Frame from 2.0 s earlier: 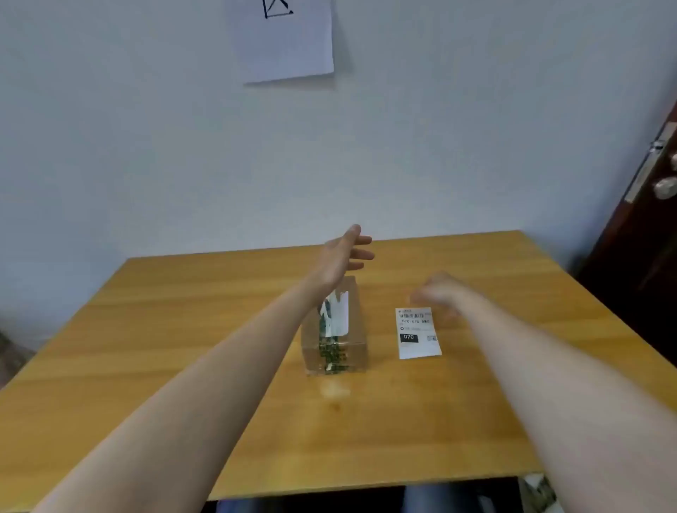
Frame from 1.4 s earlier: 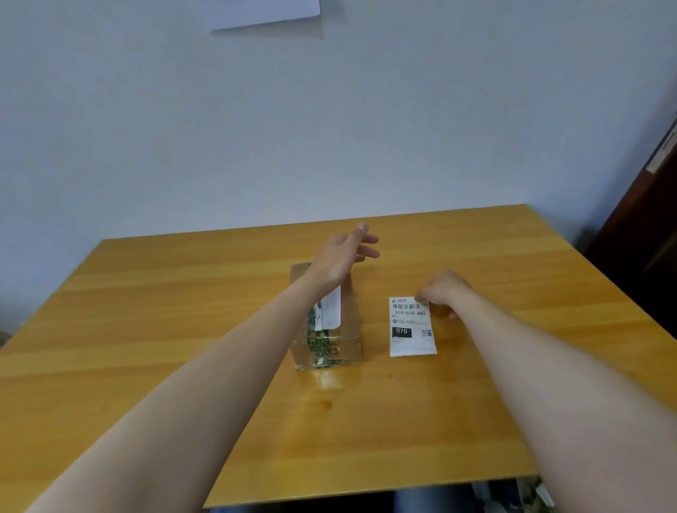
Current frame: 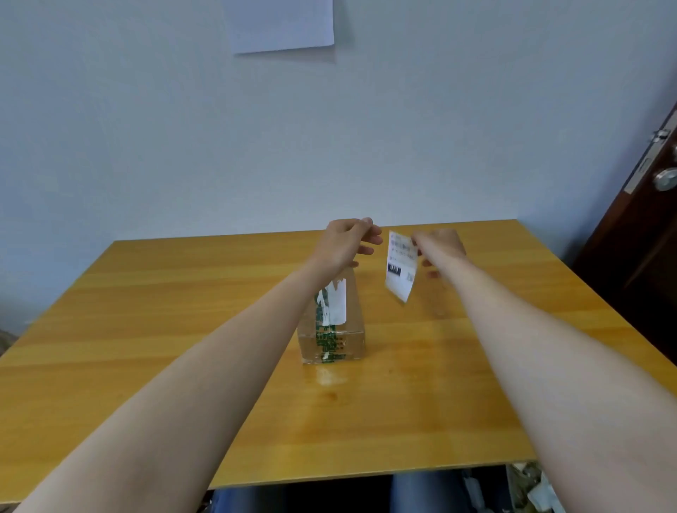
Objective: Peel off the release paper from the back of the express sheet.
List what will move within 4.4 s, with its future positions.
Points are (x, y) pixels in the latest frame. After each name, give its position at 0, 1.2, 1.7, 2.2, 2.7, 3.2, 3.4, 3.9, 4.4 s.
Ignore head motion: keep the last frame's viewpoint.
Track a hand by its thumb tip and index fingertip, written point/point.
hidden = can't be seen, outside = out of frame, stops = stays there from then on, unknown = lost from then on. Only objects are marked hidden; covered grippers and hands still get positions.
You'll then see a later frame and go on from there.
white printed shipping label: (401, 265) (345, 212) (341, 212) (338, 225) (338, 225) (336, 224) (337, 221) (334, 202) (327, 196)
blank release paper: hidden hidden hidden hidden hidden (338, 197) (341, 196) (351, 194) (353, 188)
left hand: (366, 218)/(380, 234) (337, 196)/(346, 204) (332, 198)/(341, 203) (327, 197)/(338, 204) (328, 196)/(337, 203) (322, 196)/(334, 207) (320, 196)/(332, 206) (310, 196)/(322, 204) (303, 197)/(317, 200)
right hand: (415, 240)/(414, 248) (349, 203)/(345, 204) (343, 200)/(343, 203) (339, 197)/(339, 203) (343, 198)/(339, 202) (352, 192)/(349, 199) (356, 191)/(351, 196) (370, 187)/(367, 193) (377, 185)/(372, 189)

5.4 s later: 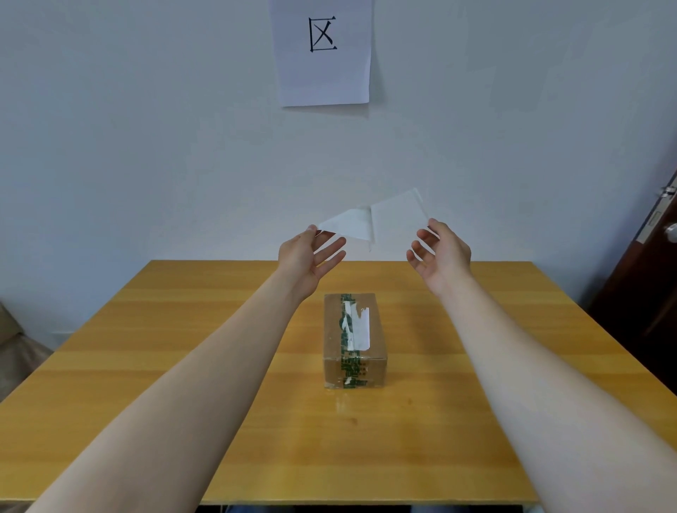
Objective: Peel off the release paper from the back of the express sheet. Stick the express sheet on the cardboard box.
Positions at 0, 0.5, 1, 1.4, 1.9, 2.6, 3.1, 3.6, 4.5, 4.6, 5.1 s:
white printed shipping label: (350, 223) (348, 226) (351, 233) (350, 234) (360, 251) (365, 265) (361, 281) (357, 288) (356, 316) stops
blank release paper: (400, 219) (402, 225) (415, 238) (453, 279) (460, 297) stops
left hand: (317, 231)/(325, 233) (311, 232)/(312, 230) (314, 231)/(321, 231) (328, 233)/(335, 234) (346, 237)/(352, 241) (347, 274)/(347, 270) (348, 302)/(348, 299) (350, 295)/(348, 294) (346, 337)/(350, 330) stops
right hand: (425, 225)/(422, 230) (432, 231)/(429, 232) (447, 247)/(445, 249) (468, 277)/(465, 281) (375, 245)/(376, 243) (375, 253)/(369, 258) (375, 272)/(372, 271) (366, 278)/(365, 280) (358, 289)/(361, 295) stops

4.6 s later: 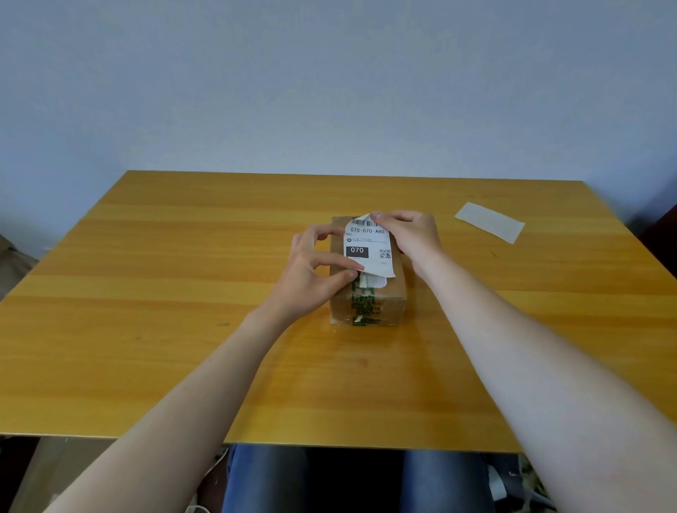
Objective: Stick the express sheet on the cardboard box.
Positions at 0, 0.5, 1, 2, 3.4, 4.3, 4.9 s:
white printed shipping label: (369, 246) (367, 247) (368, 248) (367, 249) (359, 231) stops
cardboard box with green tape: (368, 275) (368, 275) (368, 275) (368, 275) (362, 250) (362, 237) (361, 242)
left hand: (356, 271)/(363, 266) (351, 269)/(359, 264) (354, 271)/(363, 264) (353, 270)/(364, 264) (360, 233)/(336, 203) (353, 210)/(331, 202) (354, 208)/(333, 206)
right hand: (372, 214)/(375, 222) (369, 217)/(373, 221) (370, 217)/(373, 220) (367, 216)/(372, 221) (357, 233)/(367, 204) (358, 207)/(371, 196) (356, 204)/(373, 199)

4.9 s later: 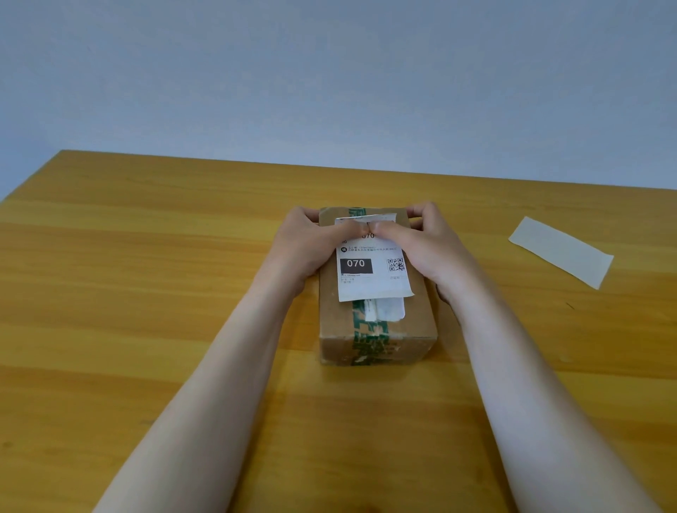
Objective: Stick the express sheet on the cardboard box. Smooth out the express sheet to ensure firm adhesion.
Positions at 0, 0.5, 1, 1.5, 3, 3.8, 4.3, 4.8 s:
white printed shipping label: (372, 259) (369, 270) (369, 254) (371, 256) (374, 289) (370, 288) (364, 254) (384, 272)
cardboard box with green tape: (376, 287) (372, 299) (377, 281) (381, 286) (382, 316) (377, 318) (370, 281) (387, 297)
left hand: (366, 229)/(335, 222) (369, 219)/(328, 227) (351, 204)/(329, 201) (369, 252)/(349, 214) (375, 236)/(344, 239) (382, 249)/(363, 238) (349, 216)/(323, 217) (376, 251)/(352, 221)
right hand: (370, 222)/(394, 212) (373, 214)/(396, 225) (367, 236)/(378, 200) (363, 263)/(377, 202) (367, 251)/(387, 233) (381, 225)/(390, 233) (366, 250)/(376, 216) (367, 266)/(391, 250)

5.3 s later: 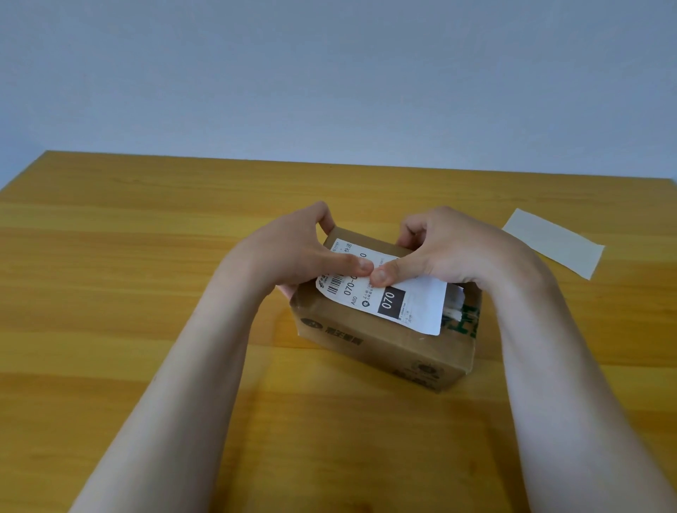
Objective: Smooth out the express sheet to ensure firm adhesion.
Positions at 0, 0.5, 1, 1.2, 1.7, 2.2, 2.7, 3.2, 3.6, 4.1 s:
white printed shipping label: (382, 287) (382, 290) (383, 283) (354, 238) (368, 248) (366, 250) (366, 257) (367, 272) (366, 269) (365, 264)
cardboard box with green tape: (385, 310) (385, 313) (385, 307) (362, 261) (362, 272) (361, 273) (361, 279) (363, 292) (362, 290) (368, 280)
left hand: (369, 265)/(334, 241) (360, 238)/(333, 242) (349, 220)/(356, 211) (297, 204)/(312, 207) (362, 247)/(358, 237) (359, 234)/(347, 251) (355, 226)/(329, 265) (359, 232)/(316, 265) (355, 231)/(318, 273) (368, 260)/(324, 196)
right hand: (364, 281)/(399, 262) (359, 264)/(405, 259) (373, 222)/(391, 246) (381, 196)/(406, 175) (350, 262)/(392, 197) (350, 252)/(395, 198) (350, 237)/(397, 205) (349, 250)/(401, 222) (346, 243)/(393, 216) (350, 269)/(373, 194)

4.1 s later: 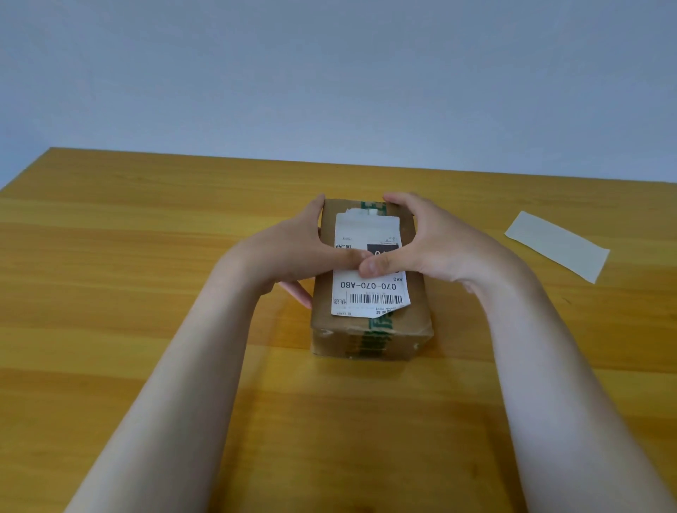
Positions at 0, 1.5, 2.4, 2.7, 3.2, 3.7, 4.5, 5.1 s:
white printed shipping label: (369, 264) (366, 284) (368, 286) (367, 280) (365, 284) (365, 299) (376, 271) (377, 296)
cardboard box with green tape: (371, 280) (368, 300) (369, 300) (369, 292) (368, 296) (369, 308) (379, 286) (380, 307)
left hand: (372, 260)/(328, 196) (360, 213)/(347, 229) (353, 224)/(346, 217) (357, 222)/(343, 198) (373, 246)/(354, 213) (369, 234)/(352, 229) (381, 261)/(349, 204) (383, 263)/(353, 230)
right hand: (354, 270)/(378, 194) (356, 240)/(375, 205) (346, 225)/(365, 215) (350, 254)/(374, 197) (346, 270)/(372, 212) (349, 247)/(375, 226) (357, 281)/(367, 193) (360, 296)/(368, 215)

